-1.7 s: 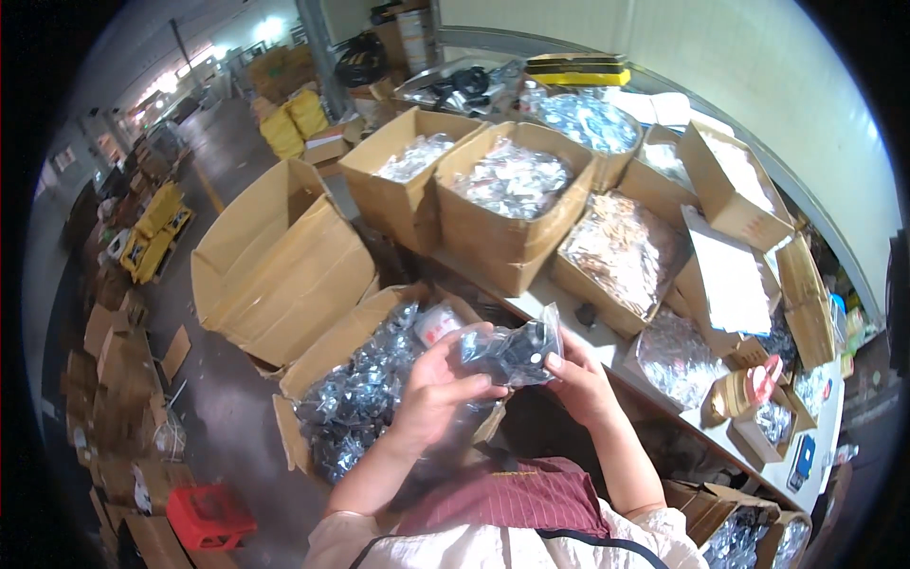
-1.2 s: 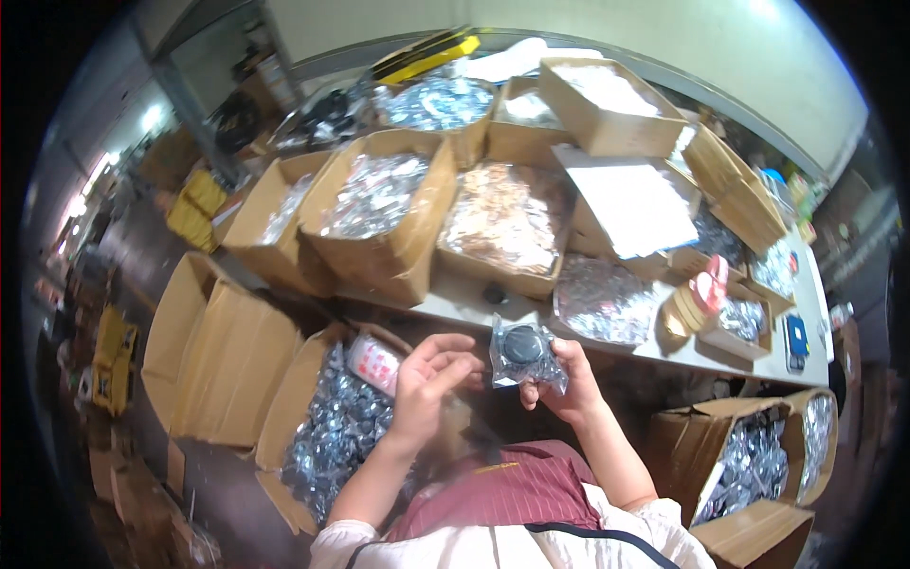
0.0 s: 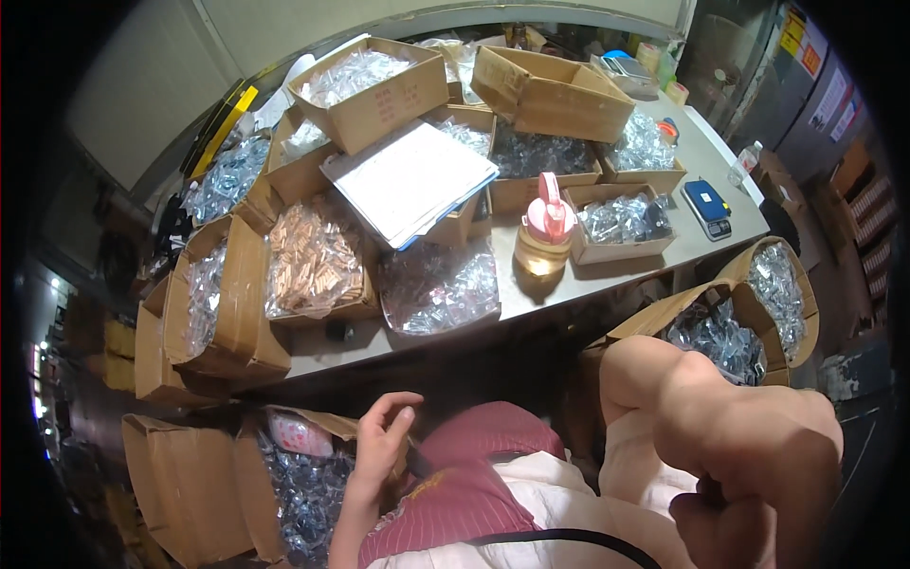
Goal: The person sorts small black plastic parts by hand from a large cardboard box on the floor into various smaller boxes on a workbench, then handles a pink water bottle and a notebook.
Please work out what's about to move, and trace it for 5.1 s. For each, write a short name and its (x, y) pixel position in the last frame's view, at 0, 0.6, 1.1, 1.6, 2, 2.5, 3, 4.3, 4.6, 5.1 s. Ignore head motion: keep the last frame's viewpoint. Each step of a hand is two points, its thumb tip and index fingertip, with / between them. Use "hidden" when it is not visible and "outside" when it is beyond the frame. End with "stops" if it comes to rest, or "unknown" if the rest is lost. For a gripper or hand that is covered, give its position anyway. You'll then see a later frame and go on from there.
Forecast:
water bottle with pink lid: (545, 238) (545, 238) (545, 238) (552, 234) (539, 247) (531, 246) (518, 243) (546, 253) (547, 253) (529, 225)
right hand: outside (783, 554)/outside outside (547, 190)/(569, 179) (541, 197)/(551, 193) (523, 218)/(525, 203) (524, 218)/(520, 196) (540, 227)/(516, 192) (540, 228)/(516, 195) (519, 206)/(527, 190)

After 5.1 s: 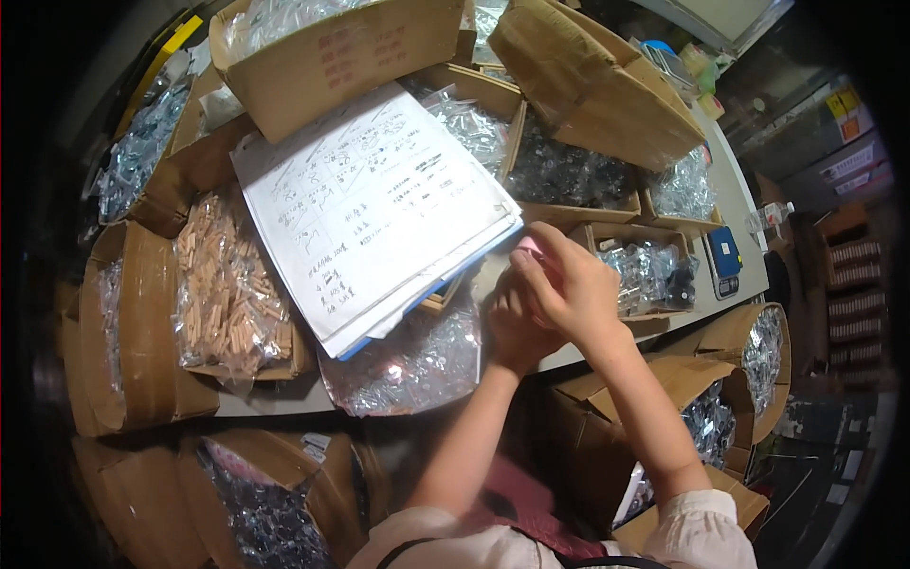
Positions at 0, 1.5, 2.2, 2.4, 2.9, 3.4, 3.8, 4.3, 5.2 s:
water bottle with pink lid: (532, 270) (538, 284) (539, 288) (548, 286) (552, 298) (551, 307) (552, 308) (565, 300) (565, 302)
small cardboard box of bagged parts: (641, 277) (641, 277) (641, 277) (641, 277) (651, 283) (688, 288) (678, 278) stops
left hand: (577, 301)/(543, 259) (572, 297)/(536, 263) (568, 293)/(544, 262) (580, 313)/(533, 254) (570, 336)/(548, 269) (569, 339)/(542, 274) (584, 324)/(534, 286) (591, 323)/(548, 273) (606, 324)/(566, 267)
right hand: (531, 261)/(547, 233) (556, 242)/(559, 258) (559, 252)/(551, 244) (603, 254)/(590, 241) (608, 324)/(609, 304) (627, 300)/(635, 277) (545, 254)/(564, 248) (552, 276)/(580, 275) (559, 231)/(573, 241)

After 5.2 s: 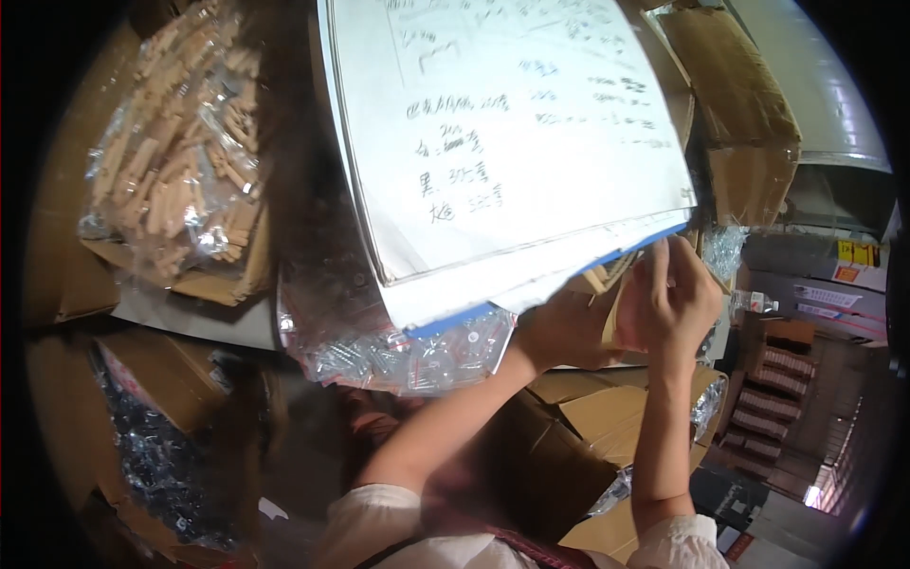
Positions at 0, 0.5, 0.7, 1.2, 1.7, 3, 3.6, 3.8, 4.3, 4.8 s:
water bottle with pink lid: (626, 313) (628, 320) (623, 305) (626, 325) (624, 322) (623, 309) (622, 305) (626, 304) (639, 299) (644, 296)
left hand: (631, 345)/(623, 272) (630, 342)/(622, 265) (625, 329)/(614, 253) (615, 327)/(603, 273) (600, 305)/(606, 266) (633, 319)/(625, 258) (628, 322)/(619, 257) (619, 330)/(613, 256) (620, 332)/(624, 256) (624, 326)/(622, 250)
right hand: (655, 237)/(656, 253) (659, 246)/(655, 236) (648, 256)/(648, 248) (616, 342)/(653, 295) (614, 361)/(672, 299) (649, 278)/(659, 293) (650, 295)/(659, 281) (655, 313)/(664, 293) (663, 332)/(714, 282) (655, 340)/(704, 278)

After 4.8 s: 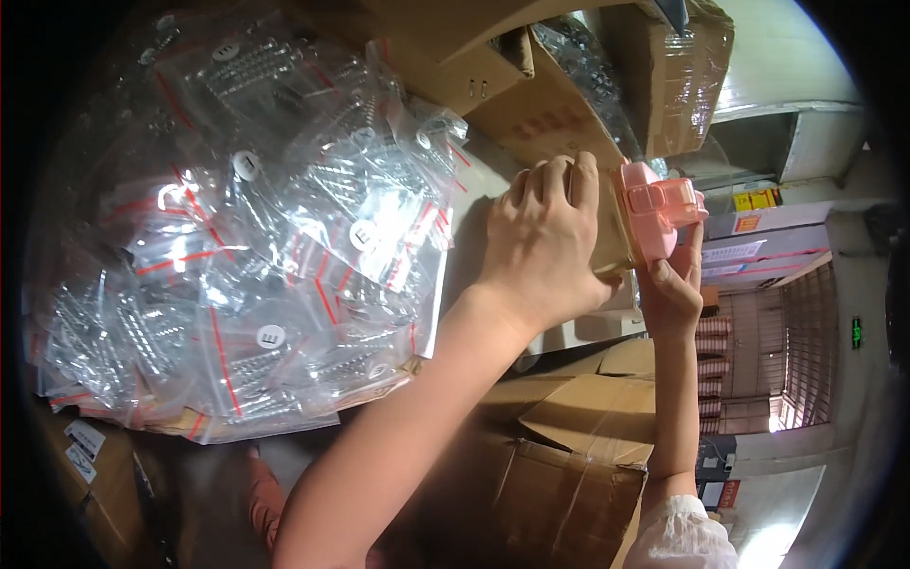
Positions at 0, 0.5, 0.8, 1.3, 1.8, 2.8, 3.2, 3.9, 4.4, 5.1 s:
water bottle with pink lid: (621, 219) (619, 220) (616, 217) (633, 217) (629, 217) (615, 206) (612, 207) (610, 215) (595, 207) (614, 203)
left hand: (601, 271)/(584, 158) (604, 271)/(587, 162) (602, 273)/(591, 168) (621, 266)/(593, 173) (606, 258)/(604, 168) (606, 253)/(599, 163) (601, 262)/(592, 167) (592, 232)/(554, 173) (573, 230)/(531, 165) (604, 244)/(587, 160)
right hand: (660, 265)/(678, 191) (673, 260)/(672, 200) (696, 239)/(677, 208) (653, 208)/(650, 182) (654, 224)/(652, 174) (635, 223)/(636, 158) (631, 207)/(638, 180) (632, 263)/(649, 166) (633, 236)/(649, 166) (648, 209)/(636, 164)

